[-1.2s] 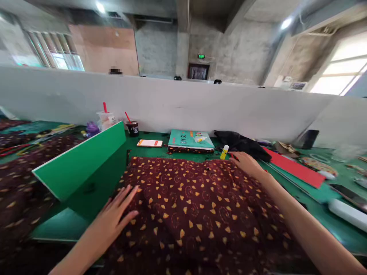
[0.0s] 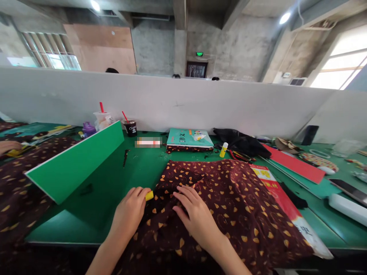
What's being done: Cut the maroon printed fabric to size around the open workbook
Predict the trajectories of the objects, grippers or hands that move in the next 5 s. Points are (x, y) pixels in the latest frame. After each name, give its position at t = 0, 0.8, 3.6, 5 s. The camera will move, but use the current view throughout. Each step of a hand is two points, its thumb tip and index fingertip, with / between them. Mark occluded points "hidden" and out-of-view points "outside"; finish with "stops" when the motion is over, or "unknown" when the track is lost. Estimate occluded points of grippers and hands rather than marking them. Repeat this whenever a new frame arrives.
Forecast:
maroon printed fabric: (215, 210) (212, 208) (180, 206) (144, 203)
yellow glue stick cap: (149, 196) (233, 140) (226, 144) (226, 144)
left hand: (144, 196)/(150, 193) (177, 217)/(182, 206) (158, 222)/(162, 203) (163, 206)/(171, 191)
right hand: (176, 208)/(172, 195) (235, 141)/(231, 137) unknown

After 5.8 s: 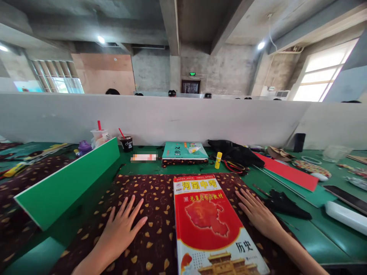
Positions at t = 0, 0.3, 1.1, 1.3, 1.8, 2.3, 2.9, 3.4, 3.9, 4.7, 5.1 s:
maroon printed fabric: (161, 222) (174, 219) (180, 214) (180, 214) (180, 214) (180, 214) (180, 214) (180, 214) (180, 214) (142, 211) (136, 205)
red-covered history workbook: (209, 225) (209, 225) (209, 225) (232, 212) (225, 214) (227, 212) (205, 215) (201, 213) (202, 209) (202, 209) (202, 206)
left hand: (145, 218)/(143, 201) (165, 208)/(160, 193) unknown
right hand: (244, 210)/(235, 200) (258, 208)/(248, 200) (264, 229)/(261, 221) (267, 224)/(265, 215) (193, 246)/(184, 232) (194, 249)/(197, 218) (266, 223)/(294, 208) (194, 241)/(187, 224) (236, 177)/(234, 173) (239, 172)/(237, 167) (248, 198)/(248, 198)

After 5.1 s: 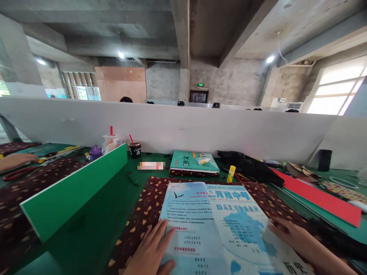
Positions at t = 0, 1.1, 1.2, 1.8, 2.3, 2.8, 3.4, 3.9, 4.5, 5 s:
red-covered history workbook: (215, 229) (221, 238) (221, 236) (210, 252) (207, 245) (205, 241) (205, 239) (205, 239) (204, 230) (202, 225)
left hand: (170, 260)/(175, 231) (177, 274)/(178, 232) outside/(188, 241) unknown
right hand: (269, 224)/(268, 223) (258, 206)/(256, 207) (261, 203)/(257, 207) (253, 215)/(252, 222) (250, 215)/(248, 220) (249, 214)/(248, 217) (242, 222)/(239, 208) (244, 204)/(240, 195) (232, 199)/(233, 189) (232, 199)/(232, 189)

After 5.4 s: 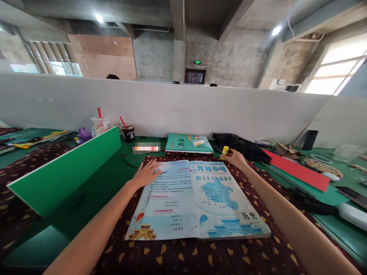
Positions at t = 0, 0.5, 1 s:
yellow glue stick cap: (226, 149) (220, 144) (222, 144)
right hand: (224, 155)/(228, 153) (216, 150)/(219, 149) (224, 158)/(225, 158)

